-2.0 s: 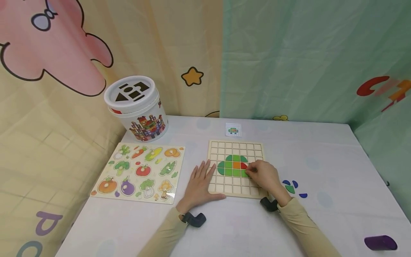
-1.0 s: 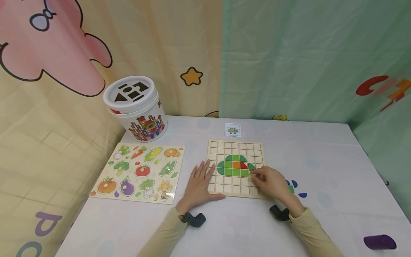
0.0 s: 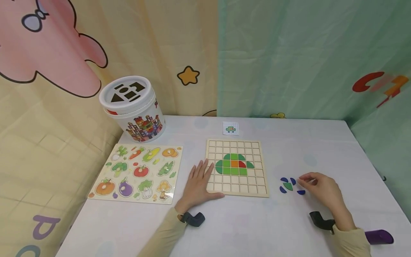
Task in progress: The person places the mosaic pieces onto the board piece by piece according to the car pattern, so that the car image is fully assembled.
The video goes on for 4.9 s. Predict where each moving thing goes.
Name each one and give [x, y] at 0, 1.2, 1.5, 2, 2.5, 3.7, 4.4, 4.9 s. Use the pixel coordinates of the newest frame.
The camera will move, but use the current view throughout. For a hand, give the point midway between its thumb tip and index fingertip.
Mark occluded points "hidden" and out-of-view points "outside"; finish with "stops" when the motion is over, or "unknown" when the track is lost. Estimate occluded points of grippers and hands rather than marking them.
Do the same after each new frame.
green quarter-circle mosaic piece: [288, 186] [286, 184] [285, 182] [284, 182] [279, 178] [250, 171] stops
right hand: [299, 182] [289, 187] [288, 186] [286, 185] [280, 183] [251, 171] stops

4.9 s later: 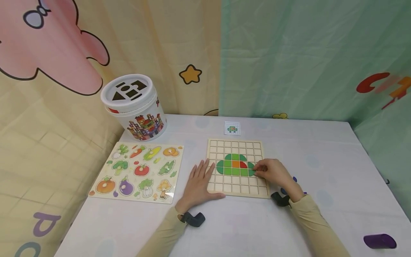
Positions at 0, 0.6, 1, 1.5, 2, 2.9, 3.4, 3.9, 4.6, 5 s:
blue semicircle mosaic piece: [295, 179] [295, 179] [295, 179] [294, 181] [293, 180] [295, 183] [281, 175] [235, 178] [226, 177] [227, 178]
right hand: [254, 173] [273, 167] [293, 174] [298, 180] [295, 180] [296, 186] [281, 178] [235, 181] [225, 179] [226, 180]

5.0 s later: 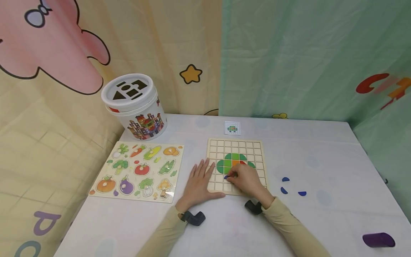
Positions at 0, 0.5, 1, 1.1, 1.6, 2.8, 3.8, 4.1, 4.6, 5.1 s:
blue semicircle mosaic piece: [286, 179] [286, 179] [286, 179] [286, 179] [285, 179] [288, 175] [242, 179] [231, 180] [227, 179] [226, 180]
right hand: [226, 180] [226, 179] [245, 182] [254, 180] [286, 181] [287, 178] [241, 182] [231, 183] [225, 183] [226, 182]

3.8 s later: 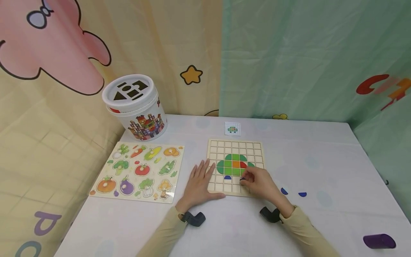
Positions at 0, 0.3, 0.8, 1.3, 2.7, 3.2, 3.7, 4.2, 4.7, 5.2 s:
blue semicircle mosaic piece: [242, 179] [232, 180] [227, 180] stops
blue semicircle mosaic piece: [284, 191] [284, 191] [284, 191] [284, 191] [284, 192] [282, 191] [282, 191] [273, 179] [252, 180] [245, 180]
right hand: [241, 182] [231, 183] [225, 183] [226, 183] [281, 187] [282, 192] [282, 195] [270, 183] [251, 182] [246, 181]

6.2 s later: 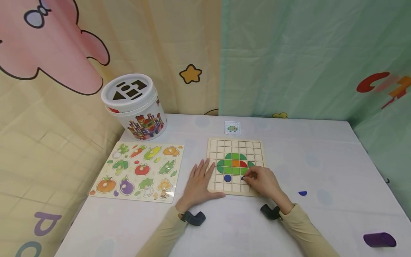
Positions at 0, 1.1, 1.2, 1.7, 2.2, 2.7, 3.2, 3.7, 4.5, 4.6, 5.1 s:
blue semicircle mosaic piece: [302, 193] hidden hidden [304, 193] [299, 196] [297, 195] [278, 189] [251, 184] [244, 181] stops
right hand: [243, 180] [268, 182] [277, 182] [302, 194] [301, 199] [298, 200] [279, 194] [253, 187] [244, 184] stops

